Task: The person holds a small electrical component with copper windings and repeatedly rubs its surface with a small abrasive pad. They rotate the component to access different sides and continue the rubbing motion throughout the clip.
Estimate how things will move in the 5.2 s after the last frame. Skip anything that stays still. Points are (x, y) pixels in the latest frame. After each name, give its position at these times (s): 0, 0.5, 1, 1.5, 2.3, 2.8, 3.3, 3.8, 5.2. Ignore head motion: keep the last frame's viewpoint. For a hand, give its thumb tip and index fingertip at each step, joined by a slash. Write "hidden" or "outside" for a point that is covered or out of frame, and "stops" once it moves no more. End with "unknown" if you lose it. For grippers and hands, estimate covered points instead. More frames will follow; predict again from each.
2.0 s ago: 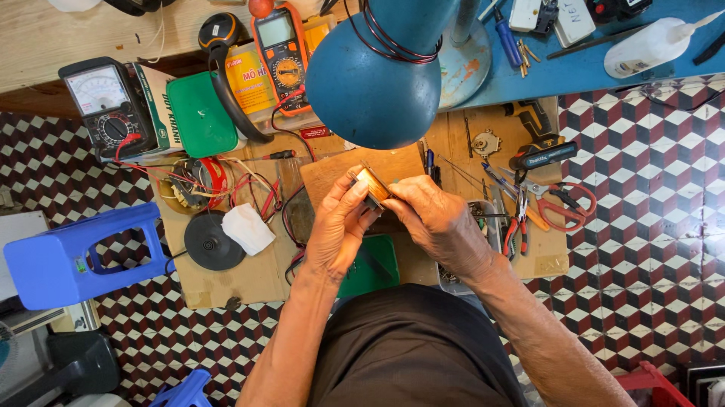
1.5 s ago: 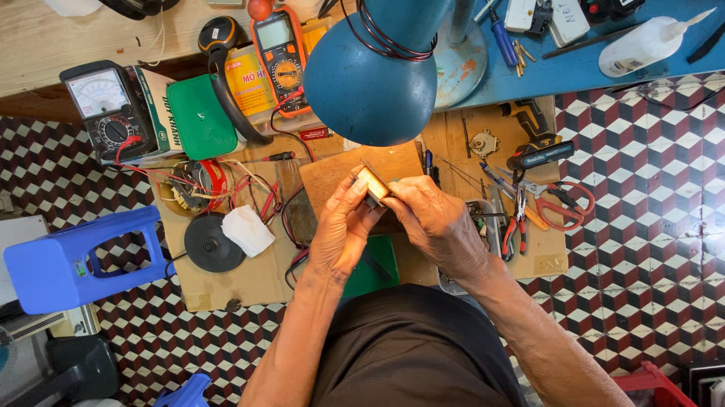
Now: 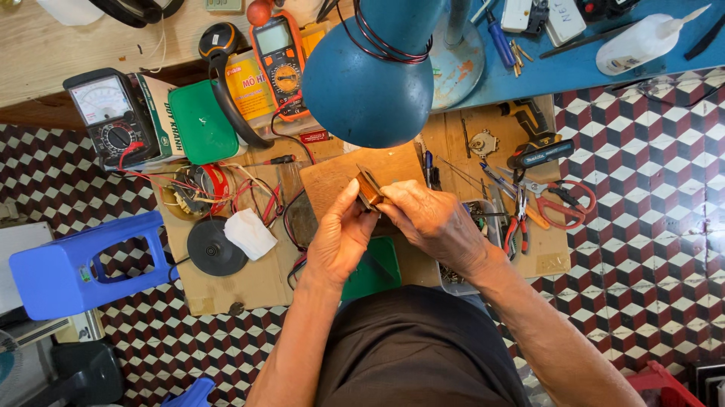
small bobbin with copper windings: (369, 190) (380, 230) (382, 255) (396, 248) (392, 223) (365, 186) (371, 181) (373, 182) (375, 191)
left hand: (353, 186)/(358, 176) (376, 252)/(378, 211) (378, 282)/(376, 234) (389, 273)/(375, 222) (391, 252)/(381, 211) (342, 191)/(358, 180) (346, 186)/(358, 173) (346, 186)/(359, 177) (377, 208)/(357, 179)
right hand: (386, 210)/(388, 192) (405, 227)/(384, 222) (404, 235)/(404, 240) (399, 213)/(397, 207) (400, 203)/(393, 207) (395, 207)/(396, 208) (402, 201)/(403, 201) (395, 211)/(397, 210) (397, 219)/(401, 215)

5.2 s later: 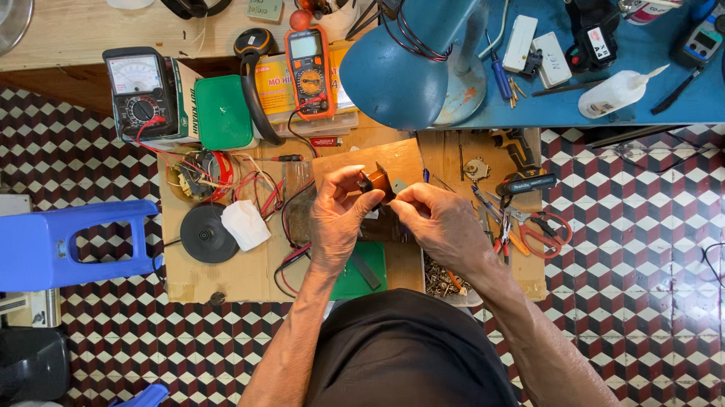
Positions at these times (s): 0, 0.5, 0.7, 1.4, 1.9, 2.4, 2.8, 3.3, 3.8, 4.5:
small bobbin with copper windings: (377, 183) (386, 213) (386, 212) (386, 211) (388, 208) (389, 210) (368, 194) (362, 183) stops
left hand: (377, 198)/(362, 171) (377, 207)/(385, 192) (373, 208)/(383, 193) (375, 211)/(378, 189) (379, 221)/(380, 194) (377, 224)/(379, 195) (348, 198)/(360, 182) (344, 189)/(350, 178) (346, 188)/(352, 178) (348, 190)/(355, 182)
right hand: (396, 205)/(399, 206) (393, 187)/(398, 178) (395, 184)/(399, 178) (395, 181)/(401, 178) (394, 191)/(399, 187) (395, 187)/(401, 183) (385, 182)/(391, 185) (389, 203)/(395, 201) (386, 208)/(392, 206) (384, 208)/(388, 206)

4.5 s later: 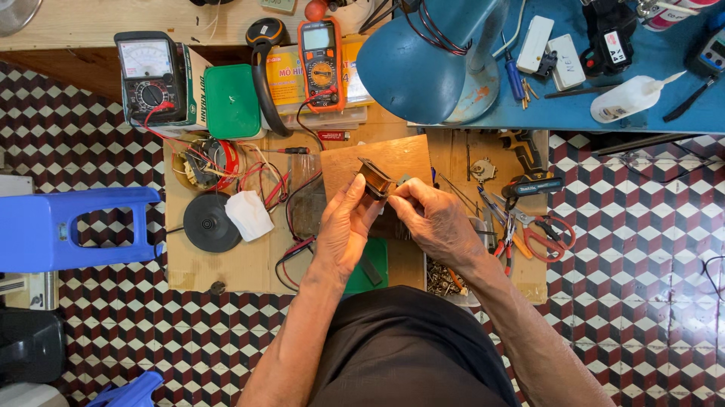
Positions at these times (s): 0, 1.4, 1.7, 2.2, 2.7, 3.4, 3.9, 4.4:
small bobbin with copper windings: (375, 181) (381, 182) (383, 181) (390, 186) (391, 207) (394, 210) stops
left hand: (356, 183)/(363, 176) (372, 190)/(358, 168) (375, 189)/(358, 167) (387, 197)/(375, 174) (379, 203)/(389, 191) (381, 209)/(386, 197) stops
right hand: (392, 202)/(396, 201) (402, 207)/(401, 204) (403, 207)/(400, 203) (407, 202)/(411, 201) (395, 181)/(404, 176) (398, 182)/(404, 181) (400, 182)/(406, 187) (401, 183)/(408, 191)

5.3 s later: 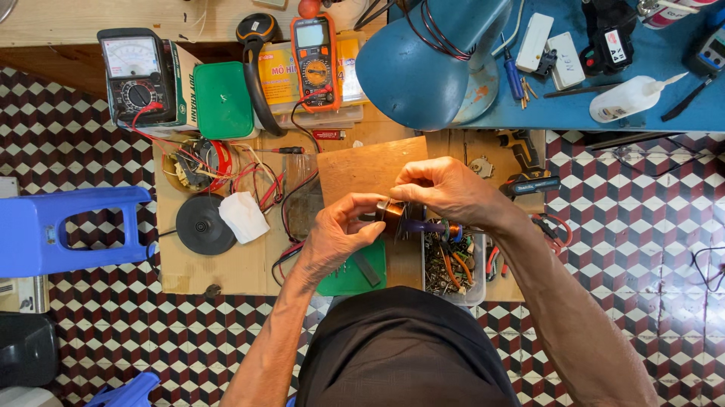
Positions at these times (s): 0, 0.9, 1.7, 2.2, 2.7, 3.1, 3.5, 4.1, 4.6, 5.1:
small bobbin with copper windings: (393, 211) (392, 212) (388, 210) (358, 179) (362, 181) (364, 182) (365, 182) (363, 181) (365, 178) (370, 179)
left hand: (381, 228)/(383, 202) (379, 228)/(381, 202) (374, 226)/(374, 197) (342, 186)/(351, 178) (345, 187)/(353, 177) (347, 187)/(356, 179) (348, 186)/(355, 177) (353, 191)/(356, 168) (355, 192)/(350, 167) (361, 194)/(355, 170)
right hand: (398, 194)/(401, 200) (399, 188)/(398, 195) (395, 189)/(394, 200) (390, 201)/(392, 202) (393, 197)/(395, 200) (387, 205)/(387, 205) (386, 206)/(386, 203) (386, 203)/(390, 200) (380, 202)/(385, 177) (388, 202)/(393, 179)

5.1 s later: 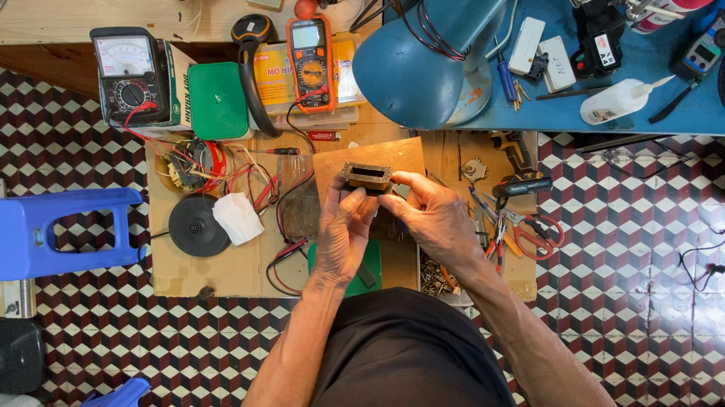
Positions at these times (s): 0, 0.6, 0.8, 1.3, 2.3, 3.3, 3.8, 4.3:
small bobbin with copper windings: (368, 179) (377, 203) (386, 202) (396, 203) (388, 206) (378, 201) (377, 192) (375, 188)
left hand: (359, 194)/(353, 170) (387, 229)/(380, 181) (389, 217)/(389, 186) (396, 218)/(390, 195) (393, 218)/(383, 196) (387, 214)/(371, 192) (387, 207)/(370, 189) (384, 203)/(372, 189)
right hand: (386, 202)/(391, 178) (405, 215)/(400, 178) (410, 213)/(405, 177) (412, 197)/(402, 191) (398, 193)/(391, 198) (396, 198)/(390, 204) (396, 195)/(389, 198) (395, 193)/(388, 189)

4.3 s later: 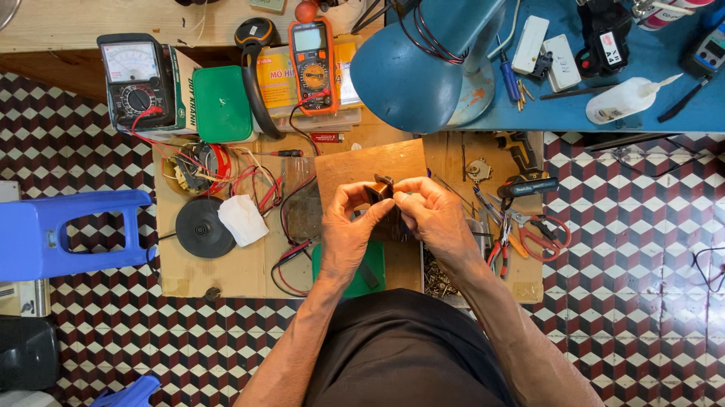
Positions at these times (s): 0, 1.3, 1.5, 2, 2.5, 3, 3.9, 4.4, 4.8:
left hand: (389, 206)/(377, 191) (390, 202)/(381, 185) (388, 202)/(380, 185) (382, 193)/(376, 183) (384, 190)/(377, 176) (368, 177)/(368, 171) (362, 175)/(370, 173) stops
right hand: (399, 196)/(392, 192) (401, 196)/(403, 201) (399, 196)/(403, 203) (402, 196)/(404, 205) (400, 199)/(402, 208) (402, 201)/(404, 210) (401, 203)/(403, 210) (407, 197)/(408, 205) (409, 194)/(409, 203)

